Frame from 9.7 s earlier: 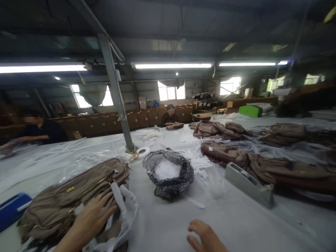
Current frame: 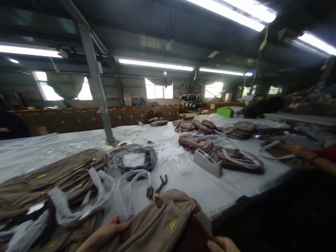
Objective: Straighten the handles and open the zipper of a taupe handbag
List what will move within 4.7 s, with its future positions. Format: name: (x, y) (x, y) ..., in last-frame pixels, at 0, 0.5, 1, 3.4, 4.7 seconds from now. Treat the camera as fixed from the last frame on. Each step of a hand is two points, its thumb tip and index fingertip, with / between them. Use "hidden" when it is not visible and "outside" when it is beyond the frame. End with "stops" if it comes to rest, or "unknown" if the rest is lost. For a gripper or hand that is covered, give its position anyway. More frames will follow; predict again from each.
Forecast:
taupe handbag with white-wrapped handles: (160, 225) hidden hidden (167, 187) (151, 206)

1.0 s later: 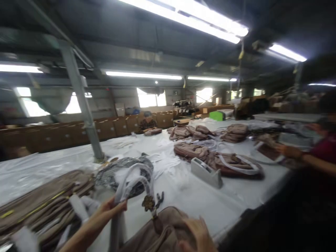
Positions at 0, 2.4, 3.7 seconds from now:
taupe handbag with white-wrapped handles: hidden (163, 212) (144, 242)

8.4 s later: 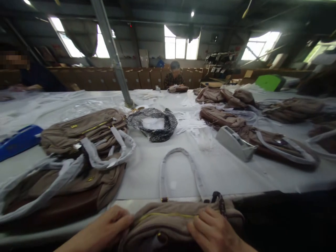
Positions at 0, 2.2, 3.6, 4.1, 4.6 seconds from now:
taupe handbag with white-wrapped handles: (176, 225) (180, 232) (174, 223) (172, 224) (172, 222)
left hand: (134, 215)/(124, 239) (184, 244)/outside (182, 176)/(178, 176) (182, 175)/(178, 175) (178, 176)/(178, 176)
right hand: (195, 227)/(189, 227) (199, 248)/outside unknown

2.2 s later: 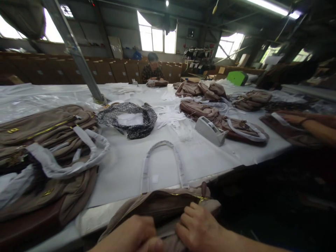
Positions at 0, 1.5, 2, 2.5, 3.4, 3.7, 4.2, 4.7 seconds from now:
taupe handbag with white-wrapped handles: (160, 220) (154, 213) (152, 215) (152, 213) (156, 213) (159, 213) (165, 198) (165, 201)
left hand: (163, 230)/(155, 249) (161, 167)/(157, 168) (161, 166)/(157, 167) (157, 168)/(158, 168) (160, 174)/(158, 177) (151, 174)/(157, 175) (168, 184)/(173, 188) (175, 213)/(180, 217)

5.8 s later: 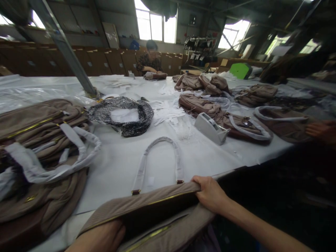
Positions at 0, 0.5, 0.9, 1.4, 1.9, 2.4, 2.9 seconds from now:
taupe handbag with white-wrapped handles: (152, 220) (150, 223) (146, 225) (153, 216) (157, 215) (160, 214) (153, 218)
left hand: (129, 229)/(134, 230) (102, 236)/outside (92, 233)/outside unknown
right hand: (199, 191)/(195, 190) (194, 190)/(191, 192) (186, 190)/(184, 189) (208, 201)/(201, 190) (197, 189)/(198, 193) (196, 192)/(200, 194) (174, 181)/(166, 178)

